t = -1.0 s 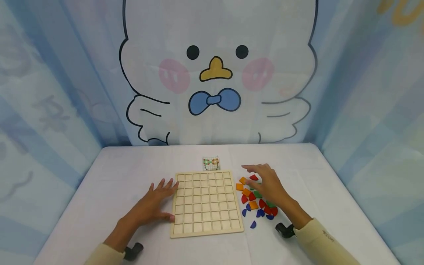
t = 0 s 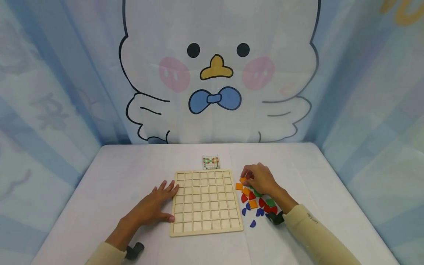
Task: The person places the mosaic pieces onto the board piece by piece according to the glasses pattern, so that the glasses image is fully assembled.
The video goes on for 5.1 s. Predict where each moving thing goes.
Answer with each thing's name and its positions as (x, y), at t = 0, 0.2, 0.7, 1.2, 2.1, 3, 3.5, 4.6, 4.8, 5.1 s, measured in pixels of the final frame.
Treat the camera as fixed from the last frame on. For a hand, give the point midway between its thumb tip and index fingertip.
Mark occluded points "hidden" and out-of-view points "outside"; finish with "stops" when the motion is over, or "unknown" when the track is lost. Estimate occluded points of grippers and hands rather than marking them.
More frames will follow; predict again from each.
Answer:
orange square tile: (243, 180) (242, 180) (230, 183) (228, 188) stops
red quarter-circle tile: hidden hidden hidden hidden hidden (252, 176) (247, 173) (228, 177) stops
right hand: (243, 179) (243, 178) (232, 180) (230, 184) (250, 173) (254, 174) (248, 172) (229, 176) stops

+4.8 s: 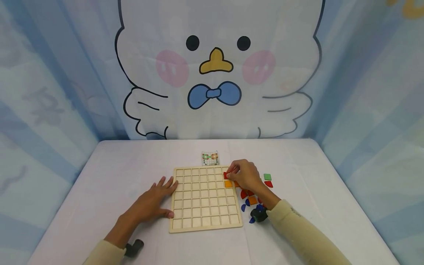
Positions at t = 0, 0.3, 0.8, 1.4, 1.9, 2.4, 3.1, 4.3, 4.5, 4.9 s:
orange square tile: (237, 185) (237, 184) (237, 184) (238, 183) (238, 182) (228, 175) (219, 176) stops
right hand: (229, 173) (228, 174) (229, 174) (239, 180) (240, 180) (231, 173) (221, 174) (250, 170) (257, 172) (267, 178)

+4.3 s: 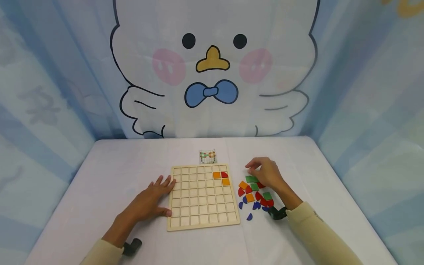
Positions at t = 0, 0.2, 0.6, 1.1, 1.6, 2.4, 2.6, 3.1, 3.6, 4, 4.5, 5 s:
red quarter-circle tile: hidden hidden (265, 180) (264, 179) (245, 174) (210, 175) stops
right hand: (248, 168) (254, 170) (264, 177) (265, 180) (245, 172) (212, 173) (210, 173) (210, 174) (218, 172) (237, 175) (242, 183) (244, 184)

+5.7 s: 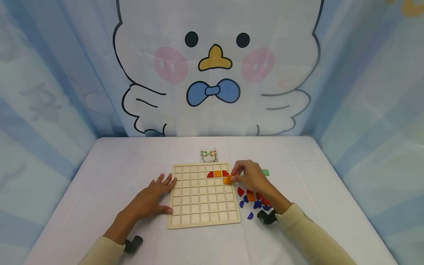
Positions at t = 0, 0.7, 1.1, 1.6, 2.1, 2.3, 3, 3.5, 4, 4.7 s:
orange square tile: (230, 179) (211, 179) stops
red quarter-circle tile: (240, 191) (240, 191) (240, 191) (240, 191) (240, 191) (240, 191) (239, 190) (237, 189) (229, 185) (211, 189)
right hand: (232, 176) (214, 177) (213, 179) (218, 175) (235, 176) (238, 181) (239, 190) (239, 189) (231, 184) (213, 187)

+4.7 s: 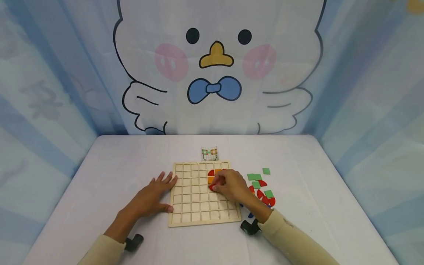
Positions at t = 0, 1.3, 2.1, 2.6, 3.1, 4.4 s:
orange square tile: hidden hidden (252, 195) (250, 195) (249, 196) (220, 186)
right hand: (214, 185) (235, 178) (253, 193) (251, 195) (249, 196) (223, 183)

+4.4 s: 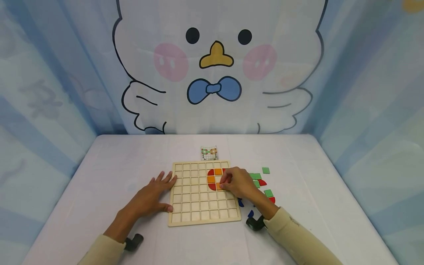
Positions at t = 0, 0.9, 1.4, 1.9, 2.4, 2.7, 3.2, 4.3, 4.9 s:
red quarter-circle tile: (249, 189) (249, 189) (249, 189) (248, 189) (248, 188) (241, 185) (229, 186) stops
right hand: (222, 184) (229, 179) (247, 180) (248, 187) (247, 186) (241, 182) (231, 182) (229, 183) (238, 184)

